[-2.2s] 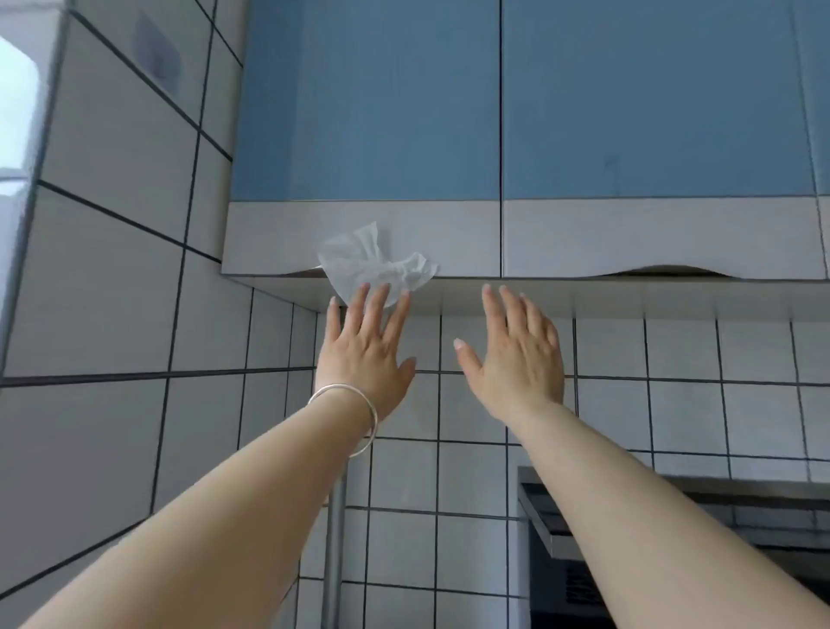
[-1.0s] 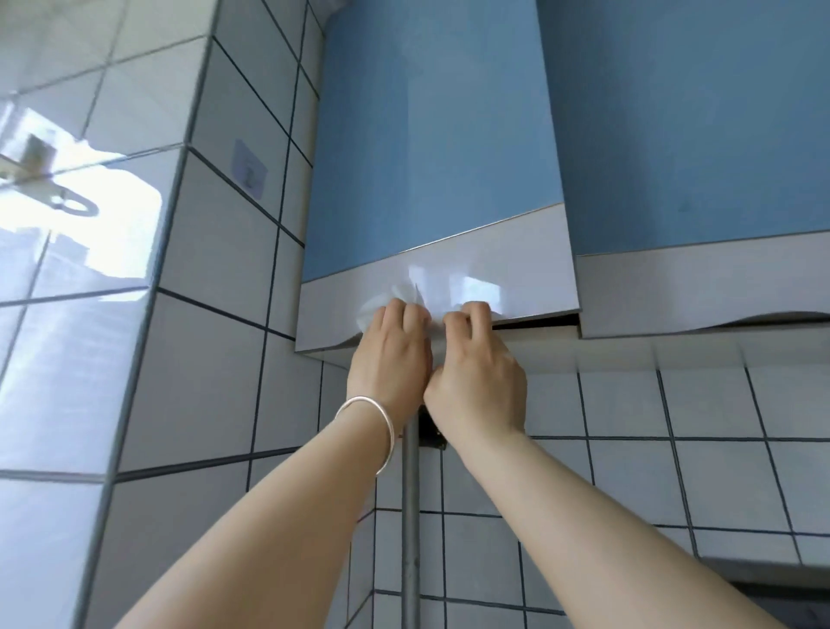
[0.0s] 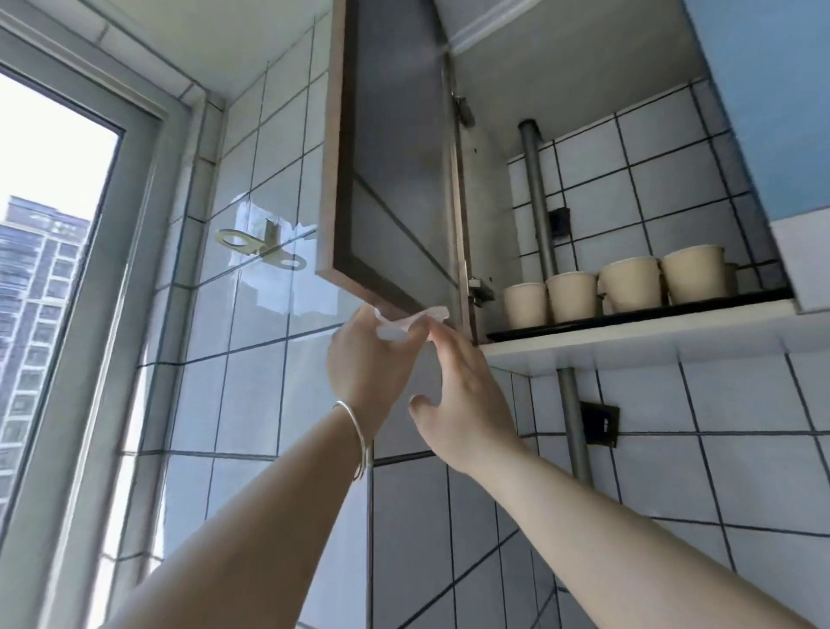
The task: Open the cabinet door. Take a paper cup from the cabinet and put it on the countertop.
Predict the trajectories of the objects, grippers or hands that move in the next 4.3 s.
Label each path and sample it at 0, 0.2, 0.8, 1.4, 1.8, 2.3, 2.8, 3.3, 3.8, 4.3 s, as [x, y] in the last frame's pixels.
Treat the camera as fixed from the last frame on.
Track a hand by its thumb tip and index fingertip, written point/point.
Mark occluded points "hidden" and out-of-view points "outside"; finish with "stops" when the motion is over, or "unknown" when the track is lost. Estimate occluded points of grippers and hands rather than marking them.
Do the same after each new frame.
blue cabinet door: [396, 162] [373, 177] [365, 212] [377, 245] stops
beige paper cup: [525, 306] [525, 306] [525, 306] [525, 306] [525, 306] [532, 300] [532, 304] [533, 303] [519, 287] [519, 334]
beige paper cup: [572, 297] [572, 297] [572, 297] [572, 297] [572, 297] [565, 295] [565, 304] [565, 303] [560, 289] [588, 327]
left hand: [423, 309]/[404, 323] [395, 316]/[393, 321] [450, 344]/[405, 335] [573, 328]/[553, 310] [536, 308]/[504, 293] [543, 298]/[491, 288] [531, 305]/[489, 283] [542, 301]/[515, 289] [534, 270]/[491, 253] [534, 315]/[490, 294]
right hand: [411, 388]/[422, 310] [387, 391]/[399, 314] [458, 373]/[457, 326] [567, 344]/[567, 324] [570, 304]/[584, 282] [558, 304]/[585, 275] [552, 304]/[573, 285] [568, 291]/[580, 285] [554, 270]/[562, 264] [574, 283]/[585, 279]

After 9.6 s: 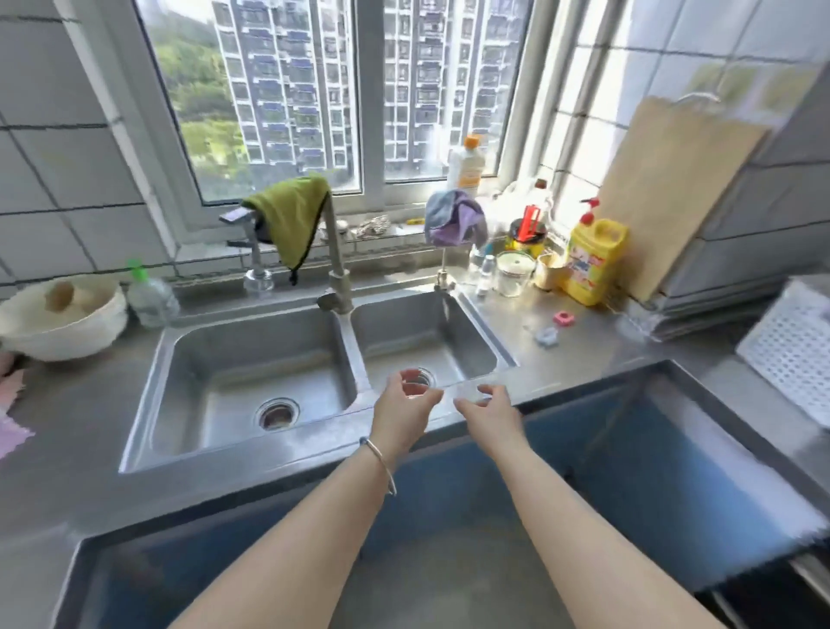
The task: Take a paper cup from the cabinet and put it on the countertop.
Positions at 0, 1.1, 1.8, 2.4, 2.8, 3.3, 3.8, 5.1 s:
beige paper cup: hidden outside outside outside outside outside outside [76, 447]
left hand: [439, 388]/[423, 373] outside outside outside outside outside outside outside
right hand: [458, 395]/[475, 386] outside outside outside outside outside outside [12, 456]/[43, 405]

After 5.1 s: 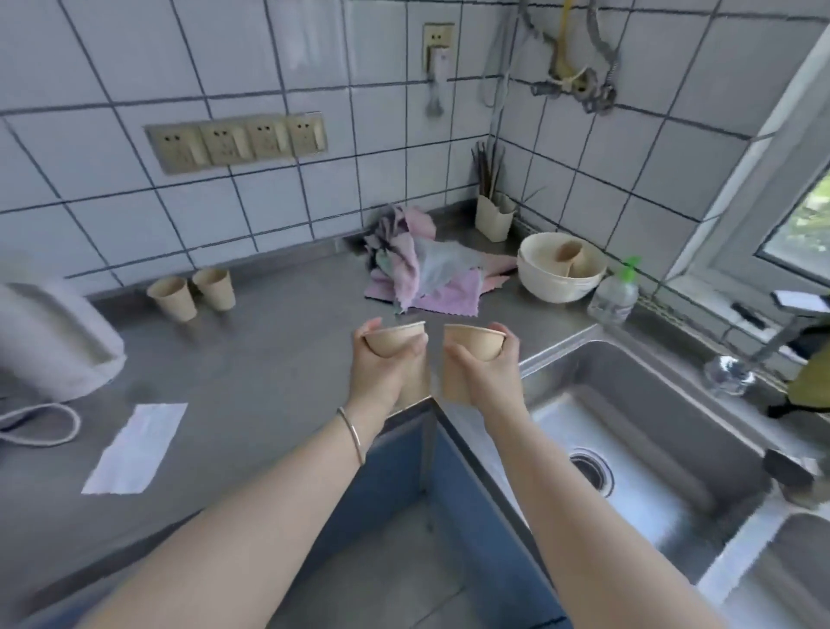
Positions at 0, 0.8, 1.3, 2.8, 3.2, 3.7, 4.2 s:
beige paper cup: [399, 362] [266, 284] [263, 271] [259, 273] [259, 273] hidden hidden
beige paper cup: [469, 363] [313, 282] [303, 271] [293, 266] [293, 266] hidden hidden
left hand: [422, 335]/[385, 319] [279, 264]/[240, 266] [278, 257]/[266, 271] [279, 307]/[257, 305] [333, 322]/[328, 309] [517, 431]/[522, 415] unknown
right hand: [447, 340]/[485, 323] [289, 269]/[321, 265] [285, 265]/[303, 265] [304, 298]/[320, 284] [348, 325]/[365, 318] [537, 465]/[560, 468] unknown

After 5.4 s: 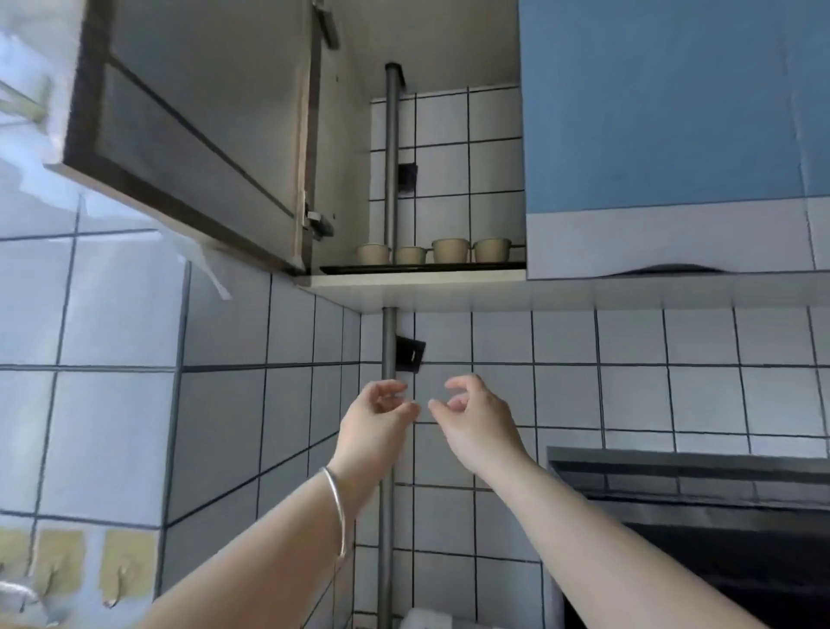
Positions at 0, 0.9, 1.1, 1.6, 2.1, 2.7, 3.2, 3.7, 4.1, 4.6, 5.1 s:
beige paper cup: [450, 252] [450, 252] [450, 252] [458, 249] [420, 201] [338, 275] [54, 489] hidden hidden hidden hidden
beige paper cup: [492, 252] [492, 252] [492, 252] [489, 250] [465, 200] [390, 277] [230, 466] hidden hidden hidden hidden
left hand: [415, 404]/[409, 384] [435, 228]/[424, 216] [457, 240]/[431, 223] [464, 237]/[446, 227] [448, 180]/[411, 170] [377, 251]/[331, 239] [147, 437]/[64, 398] unknown
right hand: [431, 392]/[444, 377] [478, 226]/[502, 207] [488, 239]/[522, 215] [474, 245]/[498, 236] [437, 193]/[459, 195] [362, 250]/[388, 252] [171, 461]/[230, 425] unknown

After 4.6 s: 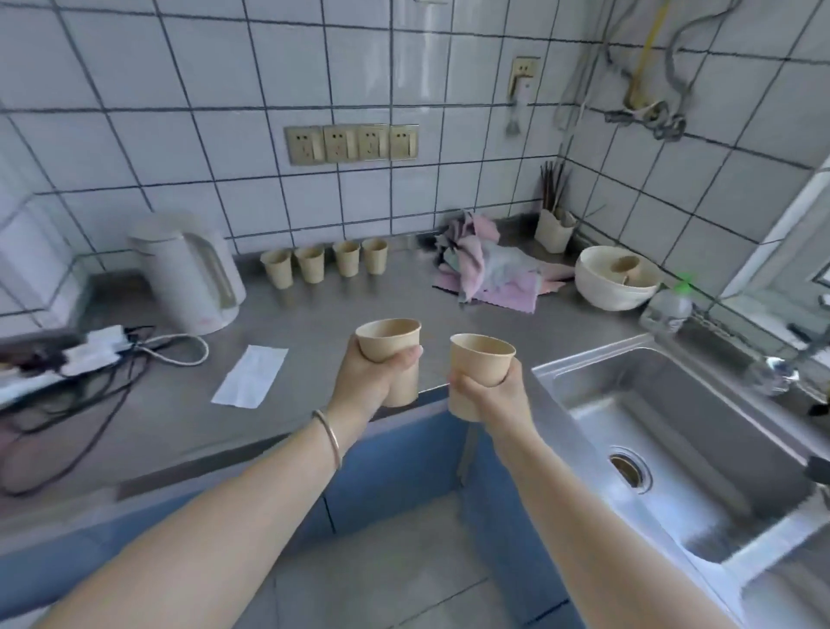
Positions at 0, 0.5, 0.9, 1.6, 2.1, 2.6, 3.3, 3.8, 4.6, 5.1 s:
beige paper cup: [392, 361] [285, 297] [281, 274] [282, 289] [284, 288] [283, 288] [283, 288] [283, 288] hidden hidden
beige paper cup: [477, 375] [346, 293] [321, 268] [316, 274] [315, 276] [312, 277] [312, 277] [312, 277] hidden hidden
left hand: [417, 348]/[395, 332] [305, 284]/[285, 281] [300, 269]/[277, 265] [300, 293]/[276, 283] [301, 292]/[275, 280] [295, 306]/[260, 300] [324, 292]/[322, 283] [460, 356]/[463, 346] unknown
right hand: [448, 374]/[480, 353] [324, 295]/[347, 283] [309, 280]/[322, 265] [305, 286]/[321, 273] [305, 289]/[322, 276] [318, 298]/[339, 283] [371, 297]/[385, 295] [501, 387]/[520, 389] unknown

